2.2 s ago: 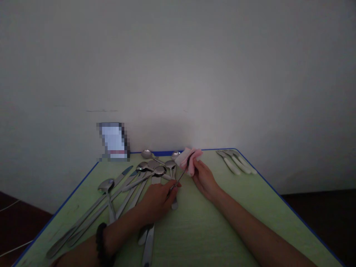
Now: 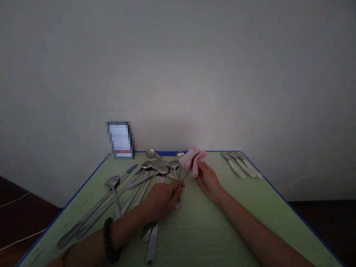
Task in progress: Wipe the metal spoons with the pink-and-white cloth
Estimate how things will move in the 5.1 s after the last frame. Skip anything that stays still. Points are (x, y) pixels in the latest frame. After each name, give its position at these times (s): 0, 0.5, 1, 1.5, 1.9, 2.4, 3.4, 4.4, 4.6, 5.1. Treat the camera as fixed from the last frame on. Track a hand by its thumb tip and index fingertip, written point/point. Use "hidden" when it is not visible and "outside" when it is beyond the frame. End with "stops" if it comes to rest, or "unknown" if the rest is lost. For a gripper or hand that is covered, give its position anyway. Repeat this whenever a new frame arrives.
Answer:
left hand: (181, 187)/(183, 186) (182, 188)/(183, 188) (182, 188)/(183, 188) (181, 186)/(183, 186) (181, 184)/(182, 188) (181, 184)/(183, 187) (181, 185)/(183, 187) (180, 184)/(182, 179) stops
right hand: (197, 159)/(195, 161) (200, 158)/(199, 158) (198, 159)/(198, 156) (192, 163)/(192, 161) (192, 163)/(191, 160) (192, 162)/(191, 160) (192, 163)/(190, 161) (199, 155)/(199, 154) (196, 156)/(197, 154) (194, 158)/(194, 157)

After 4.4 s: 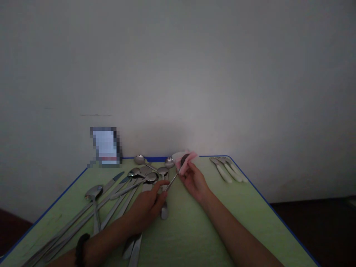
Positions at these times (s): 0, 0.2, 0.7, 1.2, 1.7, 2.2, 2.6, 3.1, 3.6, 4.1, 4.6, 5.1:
long-handled metal spoon: (171, 182) (172, 183) (171, 184) (171, 184) (171, 184) (171, 184) (171, 185) (171, 184) (173, 182) (171, 179) (171, 170) (174, 181)
pink-and-white cloth: (185, 162) (182, 163) (179, 165) (178, 165) (178, 166) (178, 166) (178, 165) (179, 166) (185, 163) (179, 164) (169, 169) (192, 156)
left hand: (166, 192)/(169, 186) (166, 194)/(169, 188) (166, 194)/(169, 188) (166, 194)/(169, 189) (166, 194)/(169, 189) (166, 194)/(169, 189) (166, 195)/(169, 189) (166, 194)/(169, 187) (166, 194)/(170, 187) (167, 192)/(168, 200) (166, 189)/(164, 202) (167, 197)/(163, 210)
right hand: (186, 161)/(187, 160) (184, 162)/(185, 160) (181, 164)/(181, 163) (181, 164)/(181, 162) (181, 165)/(180, 163) (181, 164)/(179, 163) (181, 164)/(180, 163) (181, 164)/(181, 162) (185, 160)/(185, 161) (181, 163)/(179, 164) (169, 170)/(167, 172) (193, 153)/(192, 156)

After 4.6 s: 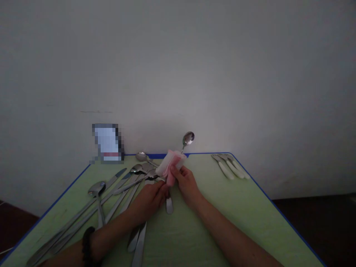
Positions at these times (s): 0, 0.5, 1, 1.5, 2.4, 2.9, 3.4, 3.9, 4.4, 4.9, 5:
long-handled metal spoon: (173, 166) (176, 177) (174, 170) (175, 172) (168, 169) (170, 171) (172, 172) (171, 173) (172, 180) (174, 178) (173, 176)
pink-and-white cloth: (171, 165) (194, 153) (194, 147) (197, 148) (190, 147) (185, 147) (190, 151) (185, 153) (189, 163) (188, 151) (187, 146)
left hand: (168, 185)/(167, 198) (169, 192)/(165, 205) (163, 181)/(160, 198) (161, 184)/(168, 177) (162, 179)/(158, 198) (163, 179)/(160, 197) (163, 179)/(163, 197) (163, 179)/(163, 196) (166, 183)/(163, 201) stops
right hand: (171, 166)/(169, 168) (195, 149)/(194, 152) (192, 148)/(191, 147) (194, 153)/(190, 150) unknown

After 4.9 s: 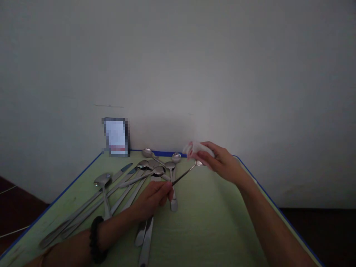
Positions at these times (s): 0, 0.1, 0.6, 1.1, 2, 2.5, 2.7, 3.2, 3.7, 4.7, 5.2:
pink-and-white cloth: (198, 151) (196, 145) (190, 156) (198, 151) (193, 158) (199, 150) (203, 145) (198, 147) (194, 152) (205, 146) (198, 150)
left hand: (172, 181)/(171, 200) (171, 180)/(171, 199) (174, 180)/(172, 197) (175, 181)/(171, 199) (174, 181)/(172, 199) (175, 182)/(174, 198) (176, 184)/(168, 201) (177, 188)/(168, 204) (176, 186)/(167, 202) (178, 194)/(169, 210) (177, 187)/(166, 202)
right hand: (200, 152)/(195, 149) (199, 145)/(195, 143) (193, 151)/(185, 151) (199, 146)/(193, 144) (193, 150)/(188, 152) (198, 144)/(192, 146) (204, 139)/(197, 142) (199, 141)/(192, 141) (195, 145)/(188, 149) (197, 143)/(193, 144) (195, 143)/(189, 147)

